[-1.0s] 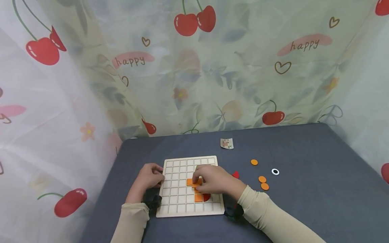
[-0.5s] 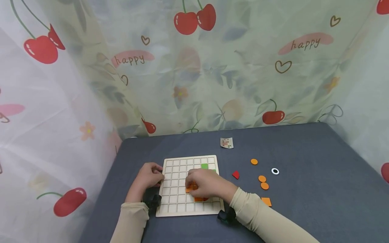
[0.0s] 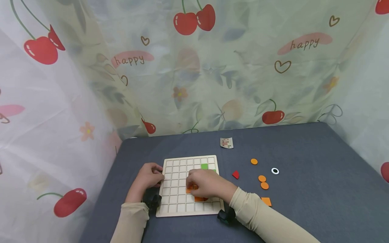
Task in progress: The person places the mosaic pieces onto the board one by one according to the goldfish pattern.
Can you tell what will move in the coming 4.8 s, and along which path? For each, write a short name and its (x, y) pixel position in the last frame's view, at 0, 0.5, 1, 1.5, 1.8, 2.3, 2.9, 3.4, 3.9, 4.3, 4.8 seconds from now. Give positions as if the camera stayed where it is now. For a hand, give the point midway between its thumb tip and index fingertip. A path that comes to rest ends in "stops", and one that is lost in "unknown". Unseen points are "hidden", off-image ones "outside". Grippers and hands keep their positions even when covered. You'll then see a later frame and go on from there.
orange square tile: (266, 201) (266, 201) (266, 201) (266, 201) (266, 201) (267, 202) (259, 198) (220, 196) (195, 196) (189, 195) (190, 197)
right hand: (190, 188) (196, 184) (224, 178) (249, 190) (256, 197) (260, 202) (253, 197) (217, 196) (193, 196) (189, 194) (189, 195)

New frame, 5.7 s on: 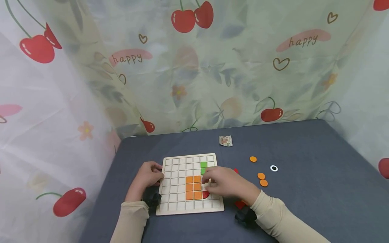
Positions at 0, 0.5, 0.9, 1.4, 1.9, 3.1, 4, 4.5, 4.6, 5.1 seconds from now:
red quarter-circle tile: (240, 205) (240, 205) (240, 205) (237, 203) (235, 201) (216, 194) (181, 194) stops
right hand: (204, 184) (225, 187) (233, 200) (235, 201) (233, 202) (212, 194) (180, 194) stops

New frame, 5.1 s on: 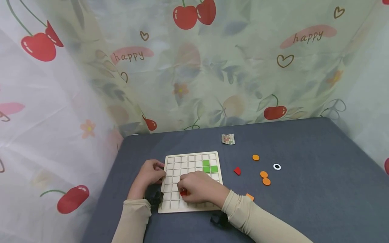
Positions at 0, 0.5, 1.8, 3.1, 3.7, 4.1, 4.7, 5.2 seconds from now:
black and white eye disc: (277, 167) (277, 167) (277, 167) (189, 178) (183, 185) stops
right hand: (184, 192) (187, 187) (269, 166) (188, 178) (182, 184) (183, 184) (198, 175) (233, 183)

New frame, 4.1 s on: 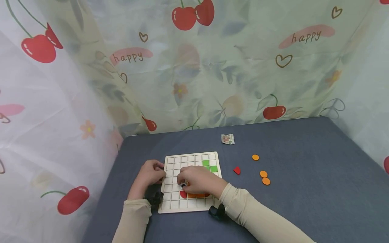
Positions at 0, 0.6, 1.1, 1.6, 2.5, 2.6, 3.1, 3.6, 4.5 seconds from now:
orange square tile: (249, 199) (249, 199) (249, 199) (249, 199) (237, 197) (230, 195) (203, 183) (188, 178) (184, 178)
right hand: (183, 184) (198, 175) (233, 182) (246, 196) (236, 194) (230, 193) (203, 182) (188, 177) (184, 177)

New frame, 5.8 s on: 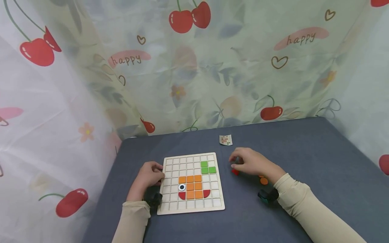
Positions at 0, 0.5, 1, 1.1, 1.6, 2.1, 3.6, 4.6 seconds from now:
red quarter-circle tile: (235, 171) (235, 170) (233, 171) (233, 171) (225, 170) (200, 168) (181, 172) (182, 172)
right hand: (229, 163) (234, 170) (230, 171) (230, 171) (221, 169) (198, 169) (181, 172) (185, 169)

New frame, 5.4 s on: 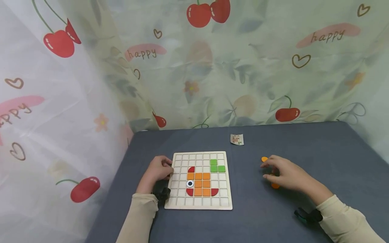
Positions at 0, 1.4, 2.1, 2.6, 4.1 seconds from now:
orange round disc: (275, 185) (247, 179) (185, 190) (181, 191) (181, 191)
right hand: (259, 171) (243, 179) (184, 188) (181, 190) (265, 175)

